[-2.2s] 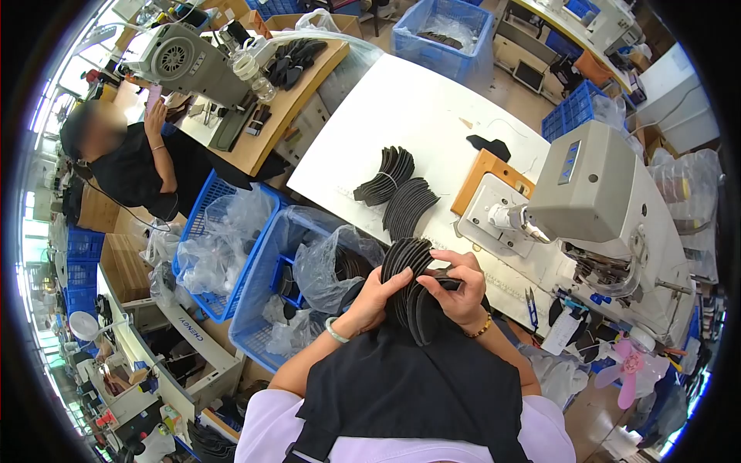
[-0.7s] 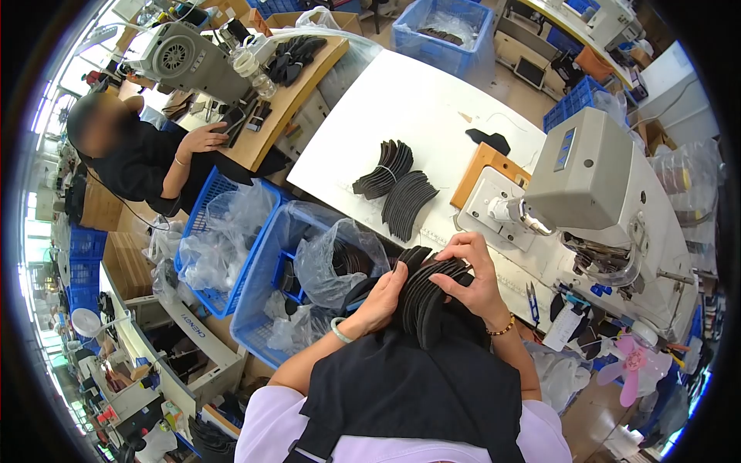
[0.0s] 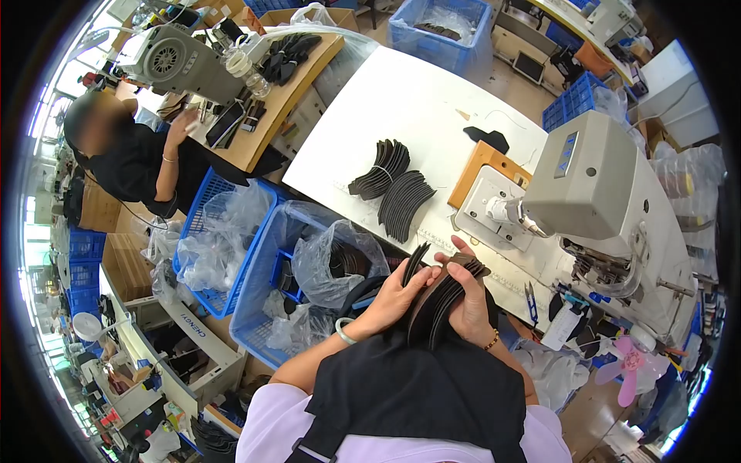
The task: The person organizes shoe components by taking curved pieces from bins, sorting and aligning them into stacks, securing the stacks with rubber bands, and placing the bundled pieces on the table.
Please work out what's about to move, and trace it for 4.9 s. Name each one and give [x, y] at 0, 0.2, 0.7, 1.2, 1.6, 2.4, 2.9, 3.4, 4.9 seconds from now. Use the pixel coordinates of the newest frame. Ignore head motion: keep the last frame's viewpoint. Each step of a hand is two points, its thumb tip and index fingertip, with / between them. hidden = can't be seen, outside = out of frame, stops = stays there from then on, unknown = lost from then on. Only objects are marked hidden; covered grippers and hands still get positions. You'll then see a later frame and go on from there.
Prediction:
stack of dark curved shoe pieces: [440, 295] [446, 293] [473, 233] [499, 253] [503, 258] stops
stack of dark curved shoe pieces: [408, 203] [408, 203] [408, 203] [408, 203] [408, 203] [408, 203] [412, 200] [432, 223] [371, 258]
left hand: [423, 265]/[430, 270] [426, 264]/[432, 271] [397, 227]/[392, 238] [424, 233]/[422, 243] [430, 233]/[427, 240] [419, 229]/[417, 215] [395, 212]/[390, 199] [415, 210]/[432, 215] [383, 276]/[393, 259]
right hand: [454, 264]/[459, 239] [438, 277]/[435, 255] [462, 229]/[472, 217] [490, 269]/[511, 243] [496, 274]/[520, 253] [436, 207]/[429, 217] [405, 198]/[408, 212] [419, 223]/[414, 221] [401, 250]/[403, 205]

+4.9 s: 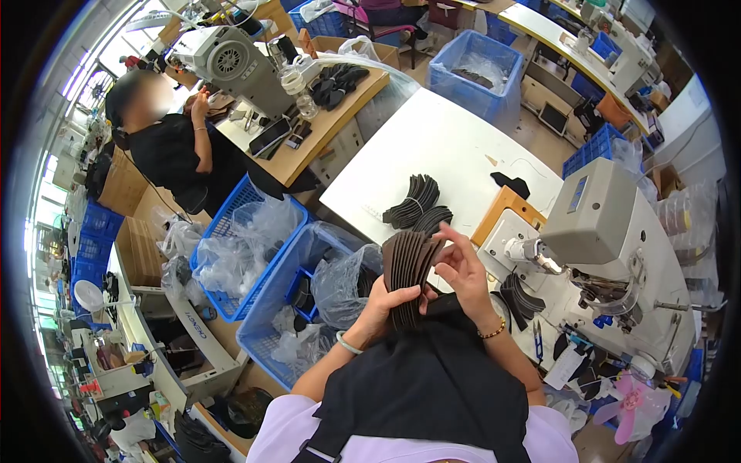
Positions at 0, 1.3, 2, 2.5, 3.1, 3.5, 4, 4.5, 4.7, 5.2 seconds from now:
stack of dark curved shoe pieces: [408, 272] [422, 276] [425, 275] [436, 273] [466, 284] [473, 294] [511, 329] [528, 341] [504, 341] [488, 318]
left hand: [417, 288]/[425, 276] [425, 308]/[432, 295] [426, 306]/[433, 294] [432, 306]/[441, 292] [457, 309]/[458, 306] [468, 311]/[466, 313] [450, 256]/[441, 258] [503, 325]/[500, 318] [505, 331]/[502, 324] [493, 308]/[491, 309]
right hand: [436, 266]/[441, 228] [437, 282]/[448, 258] [440, 278]/[452, 256] [447, 275]/[450, 240] [476, 278]/[475, 266] [483, 285]/[483, 272] [538, 311]/[534, 302] [540, 311]/[534, 305] [501, 303]/[499, 300] [506, 319]/[518, 315]

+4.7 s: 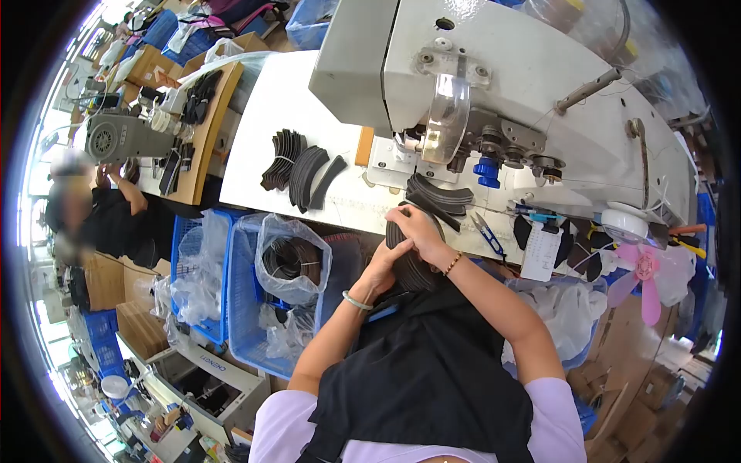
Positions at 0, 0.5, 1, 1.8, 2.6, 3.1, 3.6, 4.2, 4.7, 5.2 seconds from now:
stack of dark curved shoe pieces: [438, 197] [438, 197] [438, 197] [433, 192] [407, 213] [403, 217] [402, 218] [394, 218] [426, 266] hidden
stack of dark curved shoe pieces: [412, 252] [404, 233] [397, 241] [394, 234] hidden hidden hidden hidden hidden hidden
left hand: [410, 240]/[414, 233] [407, 220]/[409, 222] [396, 227]/[401, 228] [398, 224]/[403, 223] [406, 206]/[410, 207] [404, 212]/[408, 210] [380, 202]/[407, 204] [379, 199]/[410, 205] [447, 241]/[453, 276] [506, 350]/[503, 330]
right hand: [391, 211]/[395, 209] [430, 226]/[443, 216] [427, 220]/[430, 216] [426, 224]/[424, 204] [417, 219]/[422, 200] [414, 215]/[412, 202] [420, 221]/[425, 206] [407, 225]/[424, 222] [519, 309]/[517, 308] [552, 222]/[553, 215]

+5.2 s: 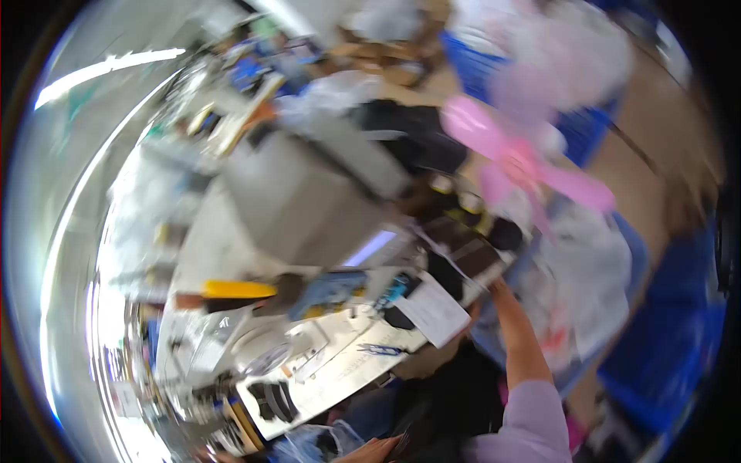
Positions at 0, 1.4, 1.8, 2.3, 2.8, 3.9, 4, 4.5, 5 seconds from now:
stack of dark curved shoe pieces: hidden [431, 440] [439, 439] [425, 451] outside [253, 445] [250, 447] stops
bunch of rubber bands: hidden hidden hidden [520, 287] [365, 392] [299, 386] stops
pale rubber band: hidden hidden hidden hidden hidden hidden [252, 428] [237, 428] outside
left hand: [396, 452]/[401, 432] [432, 459]/[428, 433] outside/[426, 438] outside/[417, 443] outside [240, 441]/[255, 437] [238, 443]/[251, 438] [240, 452]/[255, 439] [243, 456]/[249, 443]
right hand: [447, 242]/[444, 235] [344, 216]/[337, 213] [423, 225]/[417, 221] [527, 277]/[524, 279] [378, 358]/[380, 363] [258, 414]/[262, 417] [244, 424]/[249, 420] [232, 436]/[239, 424] outside

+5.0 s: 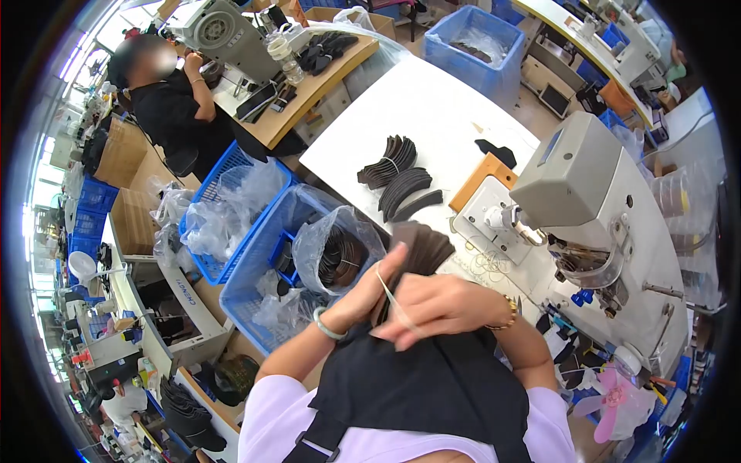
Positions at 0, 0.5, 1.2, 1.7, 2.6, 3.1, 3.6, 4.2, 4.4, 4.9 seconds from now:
stack of dark curved shoe pieces: [411, 264] [425, 229] [392, 256] [389, 248] [385, 249] [395, 238] [417, 232] [411, 248] [410, 244] [407, 241]
pale rubber band: [391, 297] [463, 232] [394, 264] [382, 259] [383, 247] [395, 234] [422, 225] [417, 240] [423, 235] [422, 231]
left hand: [396, 258]/[425, 256] [438, 269]/[407, 212] [387, 245]/[401, 243] [387, 227]/[405, 239] [382, 257]/[395, 254] [402, 236]/[404, 227] [401, 225]/[415, 224] [399, 229]/[435, 222] [409, 238]/[428, 227] [409, 237]/[411, 222]
right hand: [413, 348]/[400, 331] [455, 245]/[449, 201] [443, 243]/[428, 243] [404, 267]/[406, 256] [381, 262]/[399, 259] [380, 269]/[421, 228] [410, 245]/[424, 216] [415, 268]/[418, 233] [427, 255]/[441, 238] [439, 245]/[440, 235]

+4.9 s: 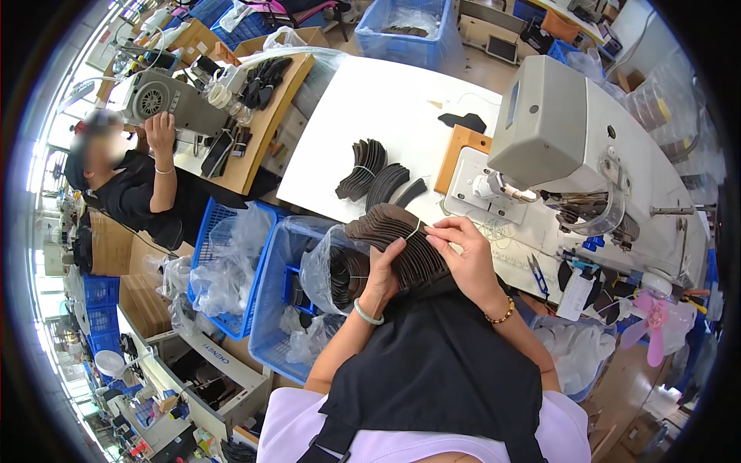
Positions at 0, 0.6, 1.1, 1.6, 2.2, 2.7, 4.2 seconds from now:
stack of dark curved shoe pieces: [403, 243] [401, 240] [392, 253] [394, 211] [410, 115] stops
banded bundle of dark curved pieces: [362, 169] [362, 169] [362, 169] [362, 169] [364, 165] [347, 175] [388, 261]
pale rubber band: [415, 228] [412, 232] [410, 256] [406, 204] [412, 111] stops
left hand: [403, 240]/[400, 224] [400, 242]/[395, 222] [400, 261]/[397, 236] [389, 203]/[393, 199] [360, 169]/[341, 163] [354, 177]/[348, 179] [386, 301]/[388, 260]
right hand: [434, 239]/[432, 228] [431, 234]/[429, 232] [418, 258]/[421, 239] [398, 231]/[409, 198] [415, 150]/[428, 152] [402, 197]/[416, 195] [397, 207]/[382, 214]

